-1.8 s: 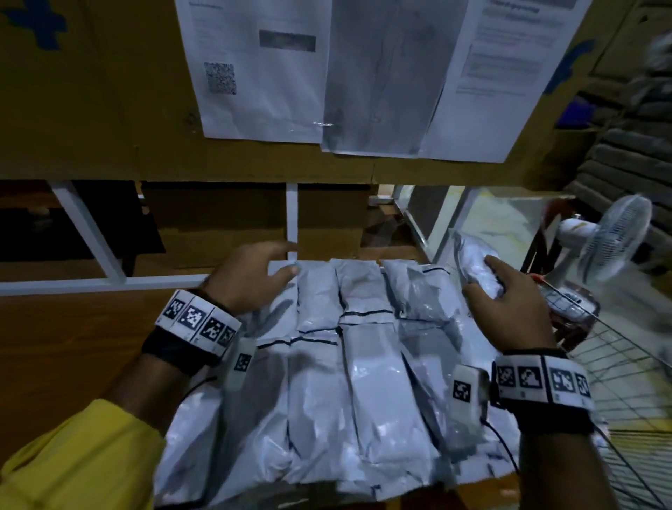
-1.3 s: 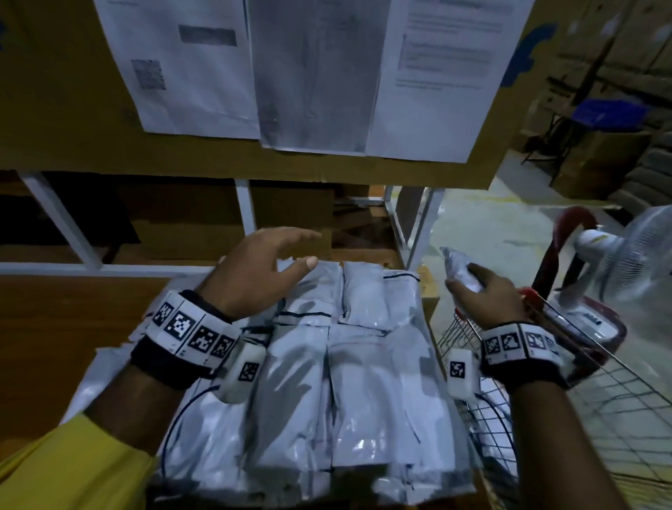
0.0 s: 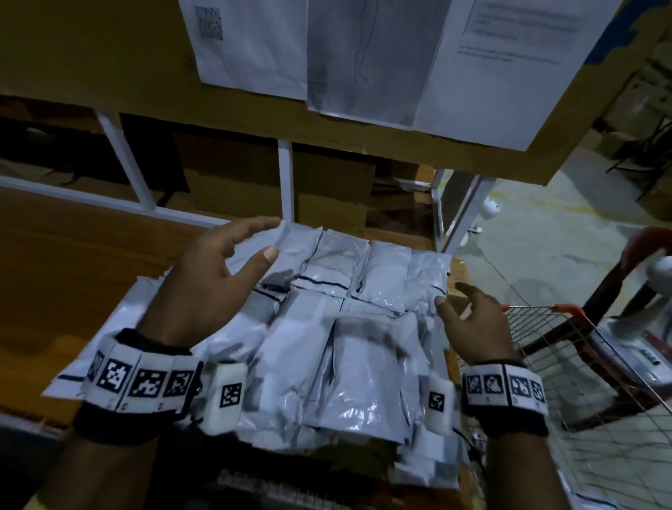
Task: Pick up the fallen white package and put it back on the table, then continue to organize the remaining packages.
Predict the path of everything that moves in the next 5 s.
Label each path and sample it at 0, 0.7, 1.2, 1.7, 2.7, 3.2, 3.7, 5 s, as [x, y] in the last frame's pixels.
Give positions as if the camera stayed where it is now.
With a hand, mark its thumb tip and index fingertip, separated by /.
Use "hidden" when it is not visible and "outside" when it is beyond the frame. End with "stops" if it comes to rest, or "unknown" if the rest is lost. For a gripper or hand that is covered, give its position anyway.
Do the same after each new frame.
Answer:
white plastic package: hidden hidden hidden hidden hidden [505, 399] [514, 400] outside
white package with black stripe: hidden hidden hidden hidden hidden [588, 507] outside outside
left hand: [271, 246]/[278, 216] [96, 318]/[111, 278] [228, 401]/[249, 357] outside [587, 416]/[582, 399] unknown
right hand: [440, 299]/[458, 287] [371, 346]/[391, 327] [408, 464]/[435, 433] outside [653, 463]/[667, 465] unknown

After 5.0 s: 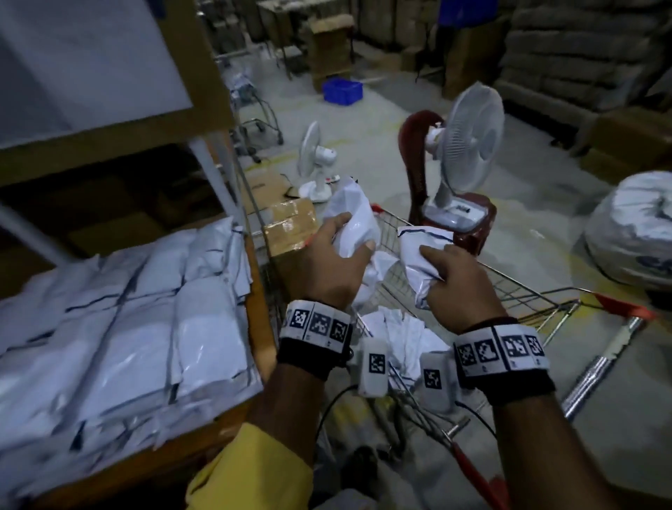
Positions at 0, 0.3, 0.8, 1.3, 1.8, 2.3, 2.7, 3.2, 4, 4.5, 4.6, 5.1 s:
white plastic package: [355, 231] [266, 282] outside outside outside outside outside stops
white package with black stripe: [424, 263] [370, 299] [161, 337] outside [7, 361] outside stops
left hand: [370, 241]/[349, 217] [283, 305]/[255, 269] outside outside outside outside outside outside/[3, 347] [380, 260]/[378, 241] [409, 289]/[400, 284] [409, 296]/[396, 297] [392, 323]/[381, 315]
right hand: [431, 288]/[422, 252] [382, 338]/[367, 292] [170, 368]/[145, 326] outside outside/[3, 346] outside outside [82, 370]/[127, 334] [436, 292]/[446, 277] [458, 281]/[469, 273] [458, 278]/[469, 271] [430, 294]/[436, 293]

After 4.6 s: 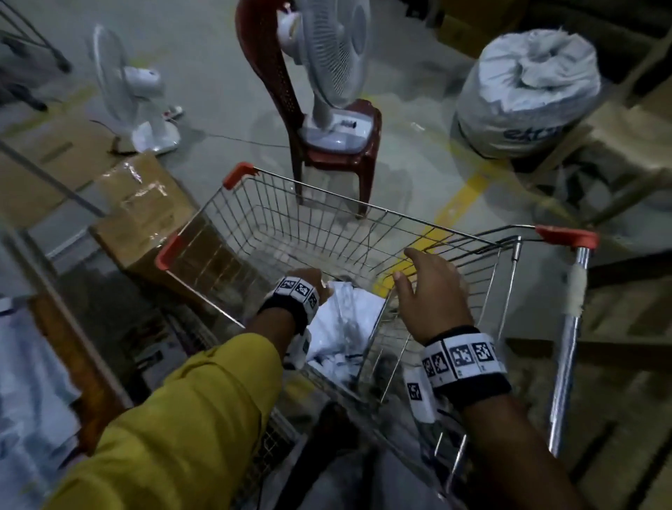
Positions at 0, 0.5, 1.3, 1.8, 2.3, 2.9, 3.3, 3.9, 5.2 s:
white plastic package: hidden [314, 295] [288, 256] [293, 229] [263, 205] outside hidden hidden outside
white plastic package: hidden hidden [330, 299] [336, 290] [354, 257] [403, 337] outside hidden outside
left hand: [333, 285]/[317, 290] [319, 308]/[303, 300] [307, 265]/[284, 244] [311, 238]/[282, 217] [286, 220]/[254, 197] outside unknown
right hand: [398, 270]/[406, 250] [355, 269]/[360, 261] [309, 330]/[325, 298] [315, 309]/[330, 288] [340, 300]/[360, 259] [402, 501]/[415, 357] unknown

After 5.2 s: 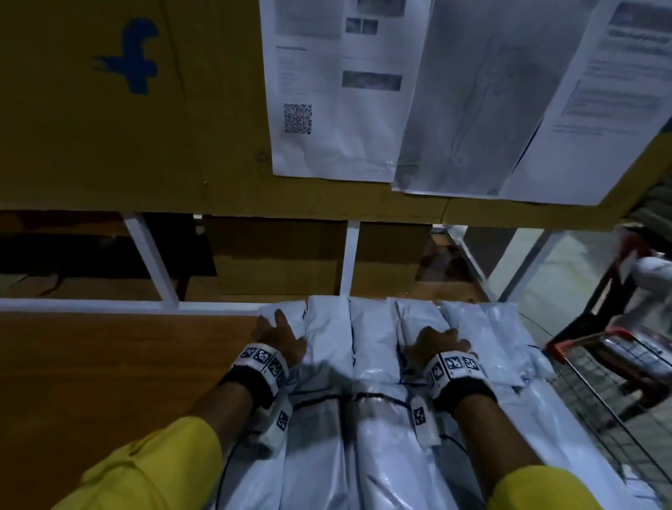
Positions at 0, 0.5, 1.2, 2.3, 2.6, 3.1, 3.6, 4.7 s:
white plastic package: hidden hidden hidden hidden hidden [641, 496] [635, 492] [650, 427]
left hand: [305, 331]/[272, 307] [315, 325]/[279, 303] outside outside outside outside [639, 501]/[625, 484] [669, 438]/[643, 425]
right hand: [397, 340]/[423, 336] [452, 338]/[475, 331] outside outside outside outside outside [610, 505]/outside

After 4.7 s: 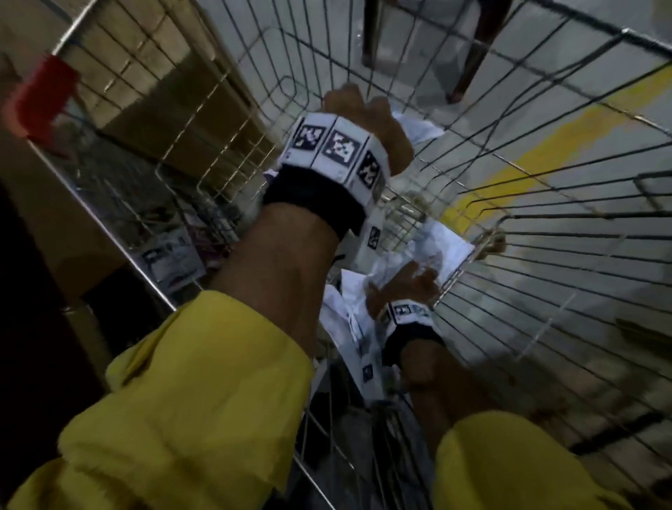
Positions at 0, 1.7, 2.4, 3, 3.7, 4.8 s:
white plastic package: [383, 137] [391, 141] hidden hidden hidden outside
left hand: [403, 148]/[365, 145] [408, 156]/[389, 128] unknown
right hand: [365, 282]/[419, 265] [413, 262]/[416, 251] unknown

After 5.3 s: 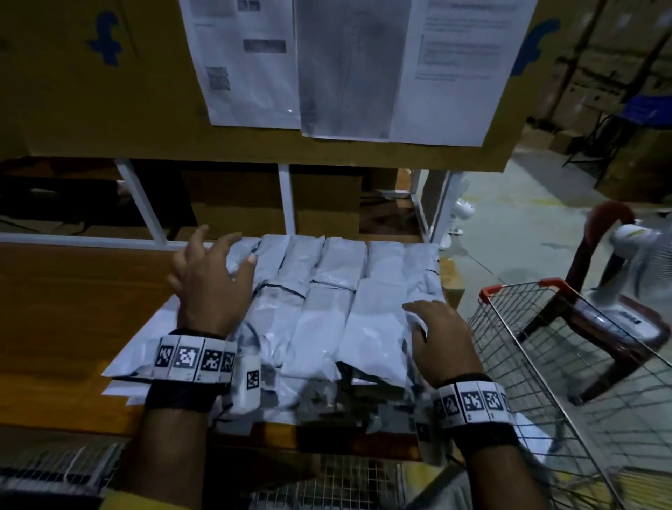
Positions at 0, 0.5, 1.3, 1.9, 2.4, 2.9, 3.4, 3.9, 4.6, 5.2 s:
flat white package: hidden hidden [579, 432] [558, 410] [545, 396] [525, 378] [557, 361] [613, 328] [663, 358] [378, 326]
thin white package: hidden hidden hidden [586, 402] [571, 417] [558, 431] [616, 386] outside outside [554, 323]
left hand: [255, 255]/[244, 238] [594, 299]/[577, 272] [615, 408]/[599, 400] unknown
right hand: [420, 329]/[408, 308] [668, 375]/[651, 352] outside [662, 427]/[654, 414] [628, 435]/[623, 433] [544, 467]/[540, 463] [578, 406]/[574, 410] outside/[663, 386] outside [531, 323]/[519, 316]

